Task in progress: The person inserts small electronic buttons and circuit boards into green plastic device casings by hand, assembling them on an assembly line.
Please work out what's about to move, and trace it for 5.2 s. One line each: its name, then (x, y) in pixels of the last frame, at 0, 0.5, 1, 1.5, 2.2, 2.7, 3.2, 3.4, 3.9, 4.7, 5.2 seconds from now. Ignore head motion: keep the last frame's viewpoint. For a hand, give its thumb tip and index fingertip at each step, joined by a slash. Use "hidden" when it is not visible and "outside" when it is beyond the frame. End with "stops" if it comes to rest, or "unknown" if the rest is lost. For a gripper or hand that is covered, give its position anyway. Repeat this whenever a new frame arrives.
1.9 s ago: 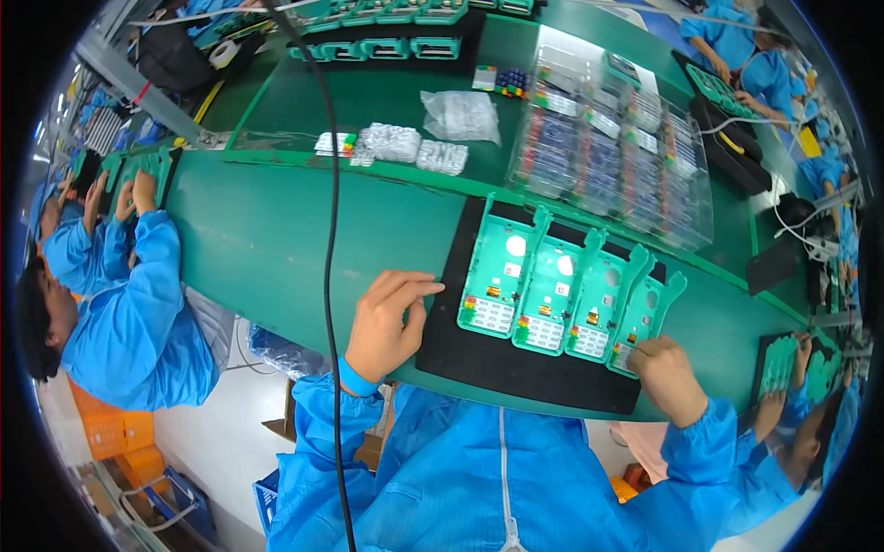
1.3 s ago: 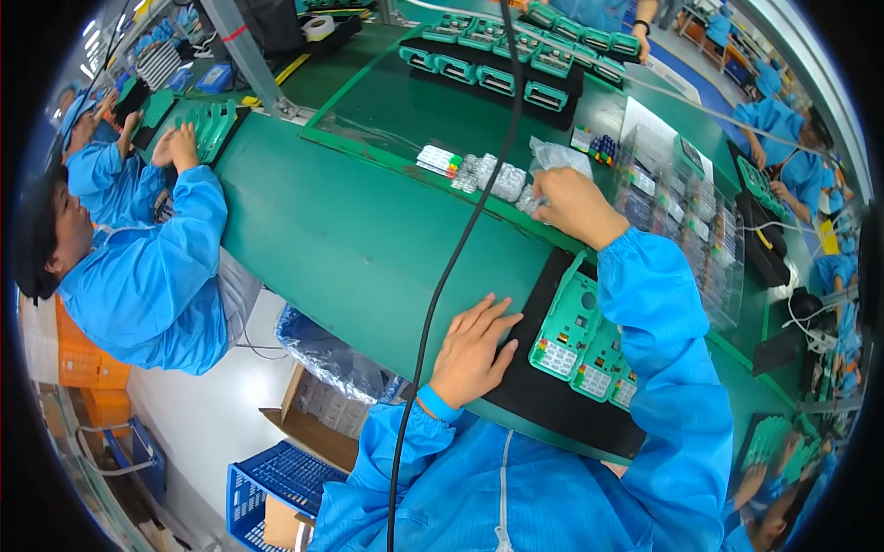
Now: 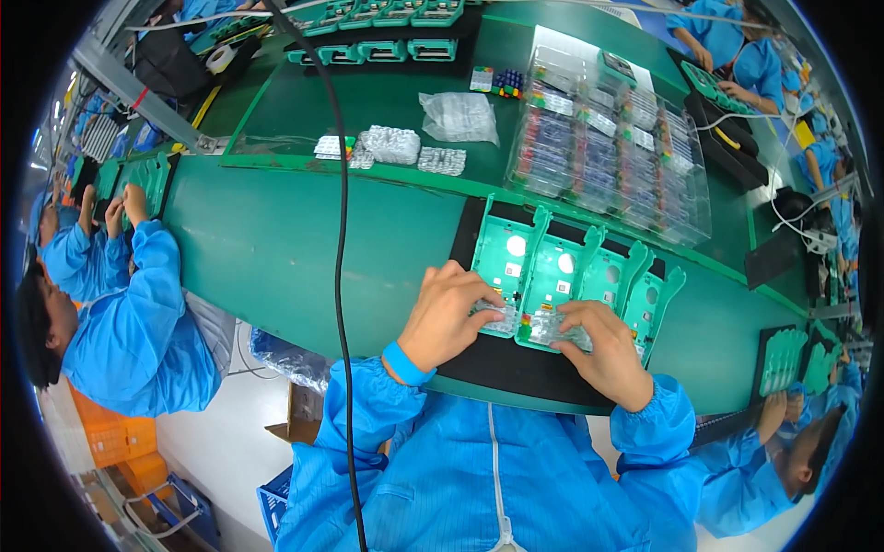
black tray with four green casings: (559, 304) (559, 304) (559, 304) (559, 304) (559, 304) (559, 304) (554, 303) (556, 303) (665, 334) (724, 345) (724, 345)
black tray with four green casings: (145, 186) (145, 186) (145, 186) (145, 186) (145, 186) (145, 186) (145, 186) (145, 186) (145, 186) (307, 261) (315, 258)
stack of translucent keypad membranes: (550, 326) (542, 338) (567, 334) (629, 348) (626, 353) (625, 353) hidden hidden hidden hidden hidden
left hand: (497, 317)/(498, 303) (482, 320)/(483, 307) (524, 322)/(525, 313) (578, 343)/(587, 331) (577, 340)/(579, 340) (578, 340)/(577, 339) (468, 292)/(454, 240) (469, 309)/(458, 251) (615, 347)/(622, 295) (312, 350)/(316, 346) (263, 252)/(226, 237)
right hand: (557, 344)/(566, 325) (545, 363)/(557, 346) (571, 362)/(572, 324) (624, 366)/(628, 330) (637, 355)/(627, 346) (622, 386)/(625, 359) (610, 374)/(603, 345) (609, 377)/(599, 346) (693, 381)/(698, 379) (361, 340)/(339, 307) (328, 373)/(302, 320)

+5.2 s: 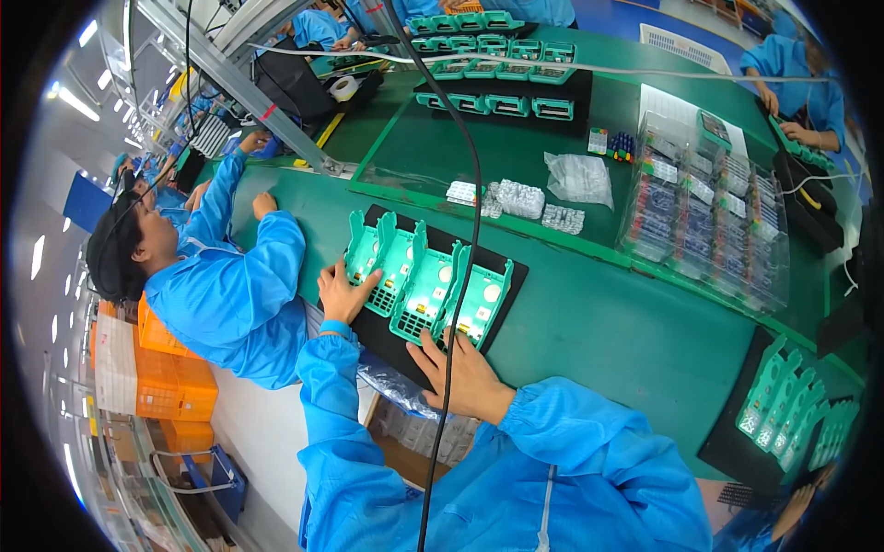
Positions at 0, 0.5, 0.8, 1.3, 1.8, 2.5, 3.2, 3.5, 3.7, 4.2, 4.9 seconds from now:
black tray with four green casings: (425, 290) (577, 337) (660, 356) (661, 357) (661, 363) (650, 361) stops
stack of keypads with colored buttons: hidden hidden hidden hidden hidden (699, 183) (699, 179) (694, 153) (667, 126) (657, 139) (654, 155)
left hand: (380, 278)/(343, 257) (518, 353)/(475, 300) (594, 383)/(575, 324) (591, 368)/(572, 313) (594, 369)/(580, 311) (589, 359)/(579, 322) (590, 353)/(580, 319) stops
right hand: (426, 395)/(412, 345) (573, 436)/(592, 392) (664, 420)/(680, 398) (694, 393)/(734, 367) (717, 384)/(750, 346) (699, 197)/(705, 182) (705, 184)/(703, 170) (706, 161)/(696, 136) (678, 133)/(675, 125) (666, 143)/(662, 136) (660, 160)/(659, 143)

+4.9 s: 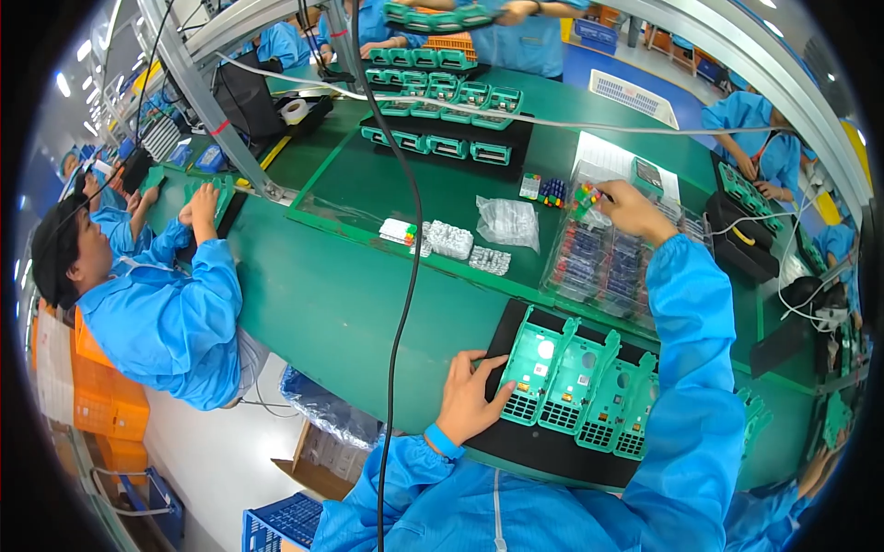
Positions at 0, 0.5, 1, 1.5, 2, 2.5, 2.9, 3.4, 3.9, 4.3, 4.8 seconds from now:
stack of keypads with colored buttons: (587, 200) (584, 200) (595, 209) (533, 389) (558, 415) (556, 446) (556, 442) (603, 426) (599, 436) (633, 431) (632, 441)
left hand: (510, 384)/(503, 356) (510, 380)/(504, 358) (503, 377)/(495, 353) (502, 378)/(502, 359) (520, 411)/(523, 395) (515, 424)/(526, 412) (505, 428)/(518, 416) (506, 423)/(523, 413) (531, 426)/(547, 416) (563, 433)/(587, 425) (589, 442)/(604, 435)
right hand: (592, 206)/(593, 189) (587, 212)/(593, 201) (607, 214)/(605, 196) (552, 397)/(548, 376) (560, 431)/(561, 412) (553, 454)/(560, 439) (562, 447)/(564, 428) (610, 435)/(608, 414) (599, 443)/(602, 433) (629, 438)/(632, 430) (632, 445)/(634, 430)

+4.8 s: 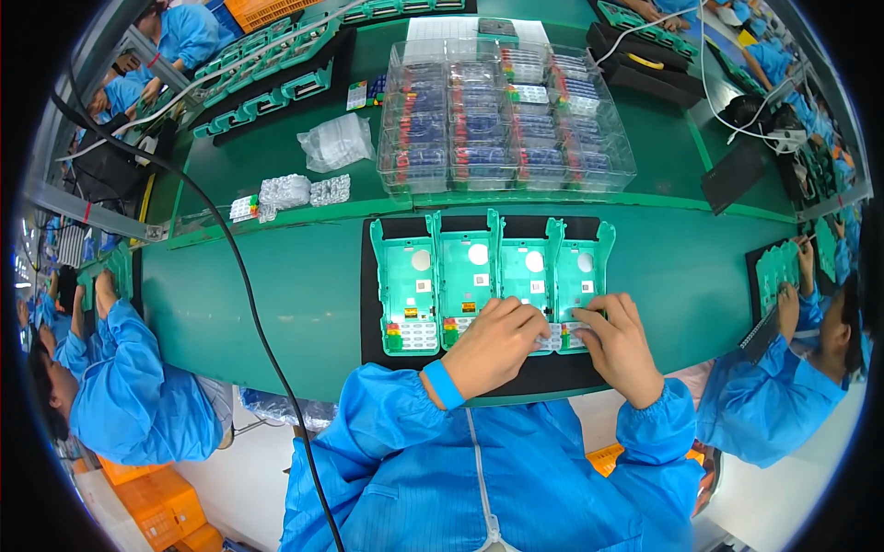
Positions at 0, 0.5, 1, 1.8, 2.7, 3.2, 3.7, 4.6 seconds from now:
stack of keypads with colored buttons: (576, 334) (572, 336) (574, 334) (508, 344) hidden hidden hidden hidden
stack of translucent keypad membranes: (330, 190) (330, 190) (330, 190) (330, 190) (394, 320) (475, 331) (462, 354) (576, 327)
left hand: (529, 346)/(543, 332) (526, 341)/(538, 333) (526, 358)/(530, 347) (388, 334)/(364, 300) (367, 328)/(364, 317) (417, 337)/(418, 323) (417, 340)/(415, 336) (515, 333)/(515, 316)
right hand: (586, 334)/(579, 316) (596, 354)/(578, 334) (596, 343)/(579, 327) (373, 244)/(359, 233) (428, 328)/(410, 315) (499, 350)/(491, 336) (491, 371)/(486, 361) (585, 345)/(573, 309)

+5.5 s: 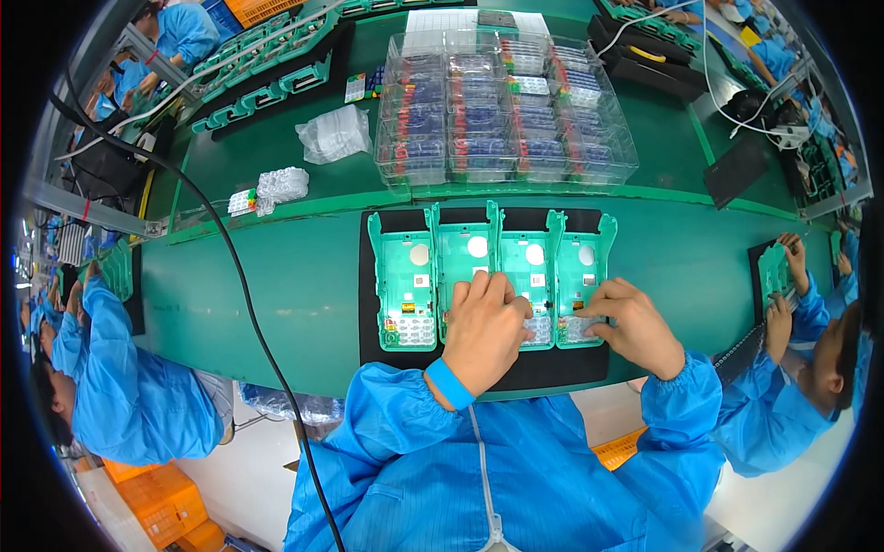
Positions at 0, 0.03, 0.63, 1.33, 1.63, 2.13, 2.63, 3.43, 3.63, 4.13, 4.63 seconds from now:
black tray with four green casings: (486, 290) (486, 290) (486, 290) (486, 290) (488, 295) (545, 291) (679, 290) (671, 277) stops
left hand: (525, 333)/(525, 318) (526, 332)/(526, 318) (528, 331)/(531, 334) (508, 334)/(512, 332) (364, 318)/(350, 277) (453, 331)/(437, 272) (607, 312)/(611, 275) (465, 228)/(504, 236) (468, 228)/(488, 260) (458, 234)/(478, 234) (460, 231)/(479, 234)
right hand: (594, 333)/(581, 315) (594, 333)/(582, 316) (599, 332)/(591, 330) (598, 361)/(587, 332) (584, 366)/(572, 327) (599, 351)/(609, 334) (701, 319)/(710, 320) (384, 273)/(415, 270) (385, 275)/(416, 270) (387, 261)/(421, 264) (388, 261)/(421, 263)

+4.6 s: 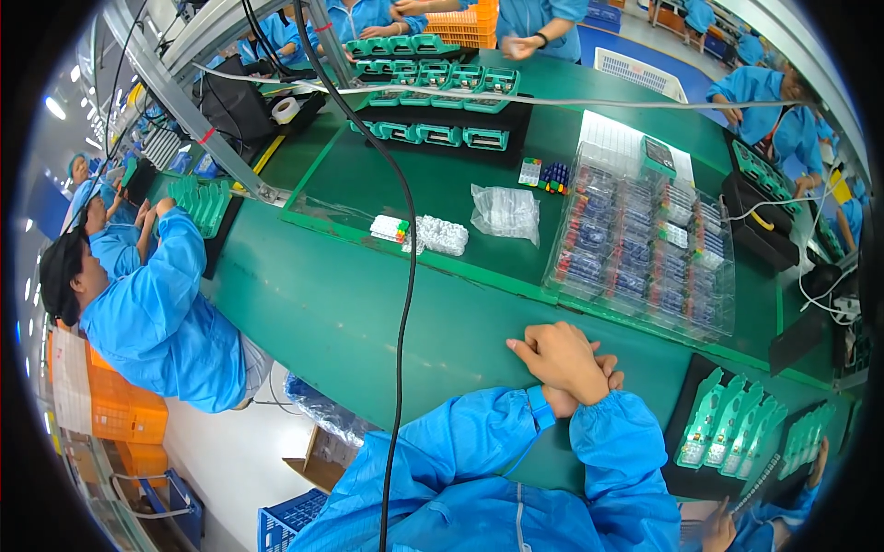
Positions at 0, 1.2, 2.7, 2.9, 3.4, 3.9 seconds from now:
black tray with four green casings: (203, 214) (203, 214) (203, 214) (203, 214) (203, 214) (331, 326)
stack of keypads with colored buttons: (671, 233) (671, 233) (672, 207) (687, 209) (693, 201) (679, 201)
left hand: (577, 339)/(593, 348) (575, 341)/(589, 347) (621, 346)/(629, 370) (636, 362)/(634, 390) (464, 489)/(479, 488) (253, 311)/(232, 302)
right hand: (511, 343)/(536, 355) (512, 342)/(535, 354) (664, 203)/(663, 180) (677, 206)/(675, 190) (693, 193)/(685, 184) (680, 206)/(672, 191)

